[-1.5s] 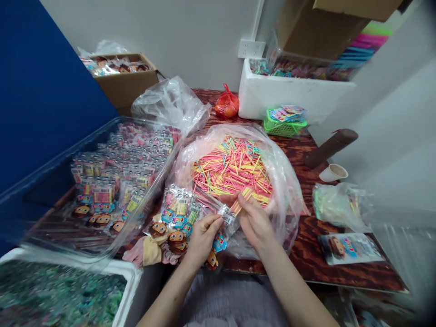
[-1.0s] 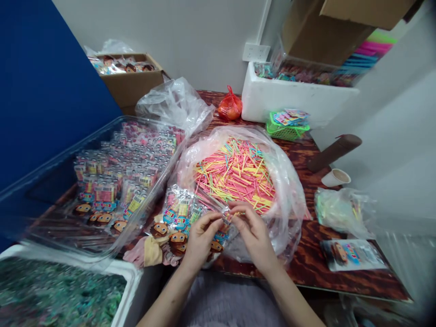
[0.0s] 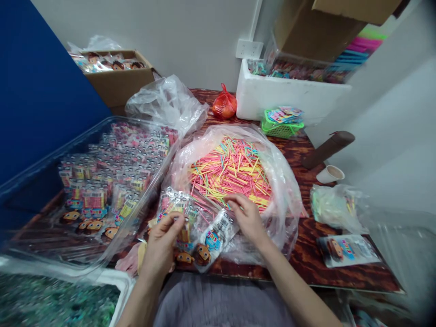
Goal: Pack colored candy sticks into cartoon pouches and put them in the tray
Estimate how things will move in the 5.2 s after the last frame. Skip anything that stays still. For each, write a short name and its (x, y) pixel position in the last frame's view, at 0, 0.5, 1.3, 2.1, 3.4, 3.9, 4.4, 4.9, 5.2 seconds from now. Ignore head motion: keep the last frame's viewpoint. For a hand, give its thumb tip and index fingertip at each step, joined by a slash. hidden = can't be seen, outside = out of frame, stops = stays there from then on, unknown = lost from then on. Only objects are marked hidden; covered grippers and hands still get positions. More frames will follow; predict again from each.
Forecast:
cartoon pouch: (185, 235) (186, 224) hidden hidden hidden hidden hidden hidden hidden
cartoon pouch: (213, 241) (213, 241) (213, 241) (213, 241) (226, 233) (224, 237) (226, 239) (222, 240) (220, 241)
left hand: (185, 217)/(185, 221) (172, 201)/(164, 193) (193, 209)/(190, 198) (239, 212)/(241, 196) (216, 222)/(215, 220) (211, 217)/(209, 219) (211, 217)/(211, 218) (206, 215)/(207, 220) (206, 219)/(208, 224)
right hand: (230, 201)/(222, 200) (238, 181)/(236, 180) (248, 180)/(249, 184) (235, 221)/(237, 222) (244, 231)/(238, 235) (243, 231)/(238, 234) (243, 231)/(238, 234) (255, 207)/(251, 210) (250, 203)/(247, 204)

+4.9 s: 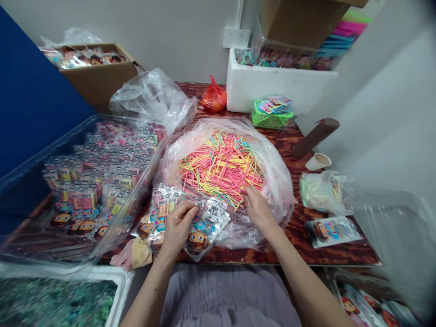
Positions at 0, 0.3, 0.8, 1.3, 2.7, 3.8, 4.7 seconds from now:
cartoon pouch: (206, 229) (204, 229) (200, 229) (201, 230) (201, 235) (204, 237) (195, 238)
bunch of mostly pink candy sticks: hidden hidden hidden (247, 174) (221, 198) (226, 195) (218, 204)
left hand: (196, 208)/(197, 213) (195, 212)/(198, 216) (200, 218)/(202, 221) (206, 220)/(205, 222) (209, 220)/(212, 223) (210, 218)/(210, 229) (208, 217)/(213, 213)
right hand: (245, 197)/(241, 201) (240, 194)/(238, 195) (241, 185)/(239, 187) (244, 173)/(238, 170) (217, 190)/(213, 196) (232, 180)/(230, 185) (211, 208)/(206, 201)

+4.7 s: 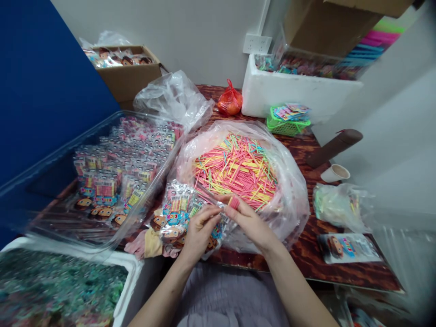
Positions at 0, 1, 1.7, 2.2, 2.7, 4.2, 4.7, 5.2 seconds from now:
cartoon pouch: (218, 233) (205, 236) hidden hidden hidden hidden hidden hidden
stack of candy-filled cartoon pouches: (176, 212) (176, 212) (184, 213) (187, 215) (186, 215) (175, 223) stops
left hand: (220, 216)/(225, 213) (201, 223)/(197, 217) (180, 202)/(163, 189) (190, 210)/(179, 195) (189, 212)/(177, 193) (180, 226)/(176, 199) (179, 228)/(173, 215) (176, 223)/(168, 210)
right hand: (226, 207)/(220, 200) (203, 209)/(203, 214) unknown

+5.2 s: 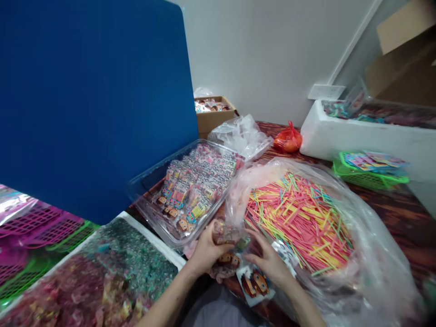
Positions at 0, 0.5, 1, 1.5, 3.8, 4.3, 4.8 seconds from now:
stack of candy-filled cartoon pouches: (230, 247) (235, 235) (253, 228) (251, 223) (152, 183) (173, 200) (184, 197)
left hand: (234, 246)/(227, 230) (243, 237)/(235, 226) (264, 233)/(250, 216) (254, 232)/(246, 212) (166, 187)/(167, 181) (189, 200)/(185, 195) (196, 195)/(189, 176)
right hand: (247, 254)/(245, 229) (243, 242)/(252, 217) (256, 251)/(249, 229) (250, 239)/(247, 222) unknown

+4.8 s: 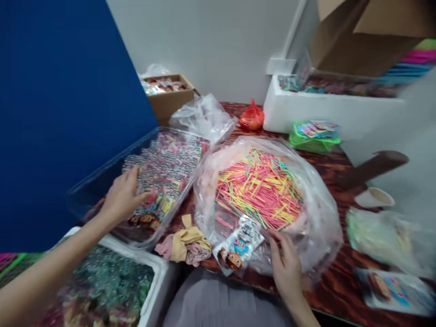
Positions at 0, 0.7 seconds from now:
left hand: (156, 191)/(145, 172) (242, 248)/(238, 245)
right hand: (273, 242)/(268, 234) (266, 247)/(268, 236)

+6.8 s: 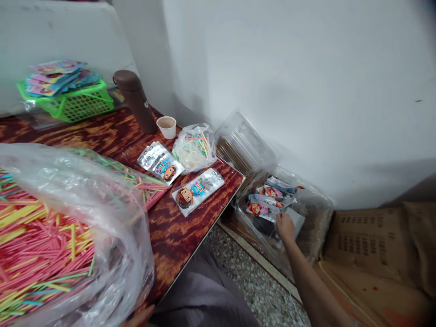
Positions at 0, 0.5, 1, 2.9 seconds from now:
thick stack of red-haired cartoon pouches: (271, 213) (268, 212) (279, 259) hidden
right hand: (279, 214)/(279, 216) (271, 217)/(275, 214) (300, 248)/(298, 238) (186, 155)/(185, 155)

